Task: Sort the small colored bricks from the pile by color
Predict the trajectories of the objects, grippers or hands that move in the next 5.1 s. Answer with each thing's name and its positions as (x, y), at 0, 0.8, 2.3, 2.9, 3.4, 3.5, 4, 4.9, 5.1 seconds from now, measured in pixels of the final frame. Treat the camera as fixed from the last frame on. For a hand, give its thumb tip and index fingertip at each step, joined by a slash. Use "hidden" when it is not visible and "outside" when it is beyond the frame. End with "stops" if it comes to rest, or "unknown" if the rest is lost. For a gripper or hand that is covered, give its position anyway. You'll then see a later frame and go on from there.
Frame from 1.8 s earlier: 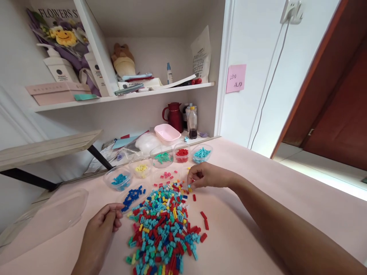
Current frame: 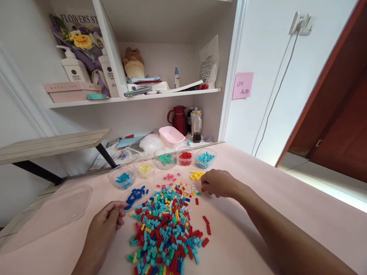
right hand: (210, 190)/(209, 195) (202, 194)/(197, 195) (208, 254)/(198, 263) (188, 207)/(185, 214) (200, 233)/(193, 233) (194, 236)/(185, 237) outside outside (188, 253)/(174, 253)

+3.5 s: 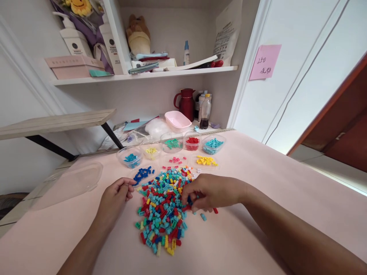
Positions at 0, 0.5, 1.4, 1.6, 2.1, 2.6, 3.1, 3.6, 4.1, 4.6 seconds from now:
right hand: (197, 211)/(187, 211) (174, 245)/(170, 242) outside (192, 223)/(177, 223) (198, 223)/(183, 220) (197, 180)/(189, 180) (191, 199)/(187, 194) (187, 204)/(186, 196) (187, 199)/(186, 201) (184, 195)/(182, 194)

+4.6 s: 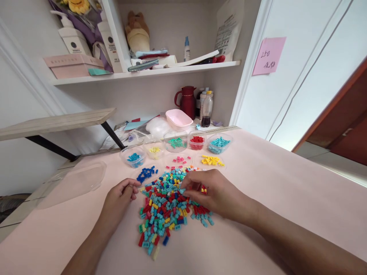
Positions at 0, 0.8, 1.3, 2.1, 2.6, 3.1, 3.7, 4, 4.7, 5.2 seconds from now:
small light blue brick: (182, 191) (182, 192) (184, 191) (184, 183) (176, 202) (177, 209) (215, 153) (226, 137) hidden hidden
right hand: (187, 194)/(185, 194) (188, 195)/(186, 193) (185, 195)/(189, 190) (185, 187)/(183, 183) (177, 201)/(176, 202) (177, 207)/(176, 211) (228, 135)/(229, 125) (230, 137)/(226, 136) (191, 177)/(184, 178) (190, 185)/(181, 180)

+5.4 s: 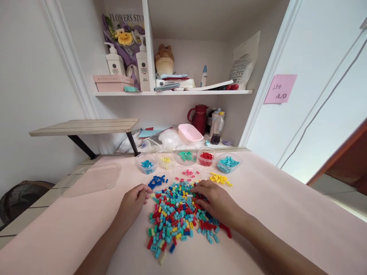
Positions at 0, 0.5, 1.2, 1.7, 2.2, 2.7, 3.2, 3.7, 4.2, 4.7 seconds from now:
right hand: (198, 201)/(190, 194) (200, 202)/(193, 200) (201, 200)/(194, 199) (201, 199)/(194, 201) (199, 210)/(192, 209) (197, 216)/(189, 217) (198, 207)/(190, 209) (196, 214)/(192, 218) (199, 227)/(193, 219) (199, 237)/(195, 232)

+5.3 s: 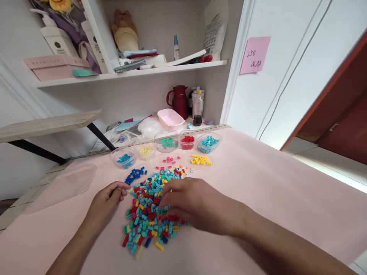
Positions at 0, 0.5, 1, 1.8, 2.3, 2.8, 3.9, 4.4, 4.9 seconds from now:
small light blue brick: hidden hidden hidden hidden hidden hidden hidden (178, 200) (170, 205)
right hand: (172, 212)/(164, 211) (184, 183)/(177, 185) (190, 192)/(186, 196) (190, 196)/(180, 201) (192, 197)/(180, 197) (195, 200)/(186, 202) (191, 206)/(184, 211) (181, 203)/(173, 211) (173, 200)/(171, 206)

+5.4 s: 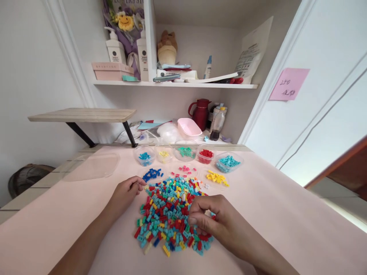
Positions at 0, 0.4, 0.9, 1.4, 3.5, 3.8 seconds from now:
left hand: (140, 186)/(145, 186) (141, 180)/(142, 181) (140, 181)/(141, 181) (137, 184)/(141, 183) (107, 196)/(115, 194) (118, 193)/(125, 193)
right hand: (190, 218)/(198, 229) (218, 162)/(218, 169) (255, 146)/(243, 151) (238, 174)/(239, 189) unknown

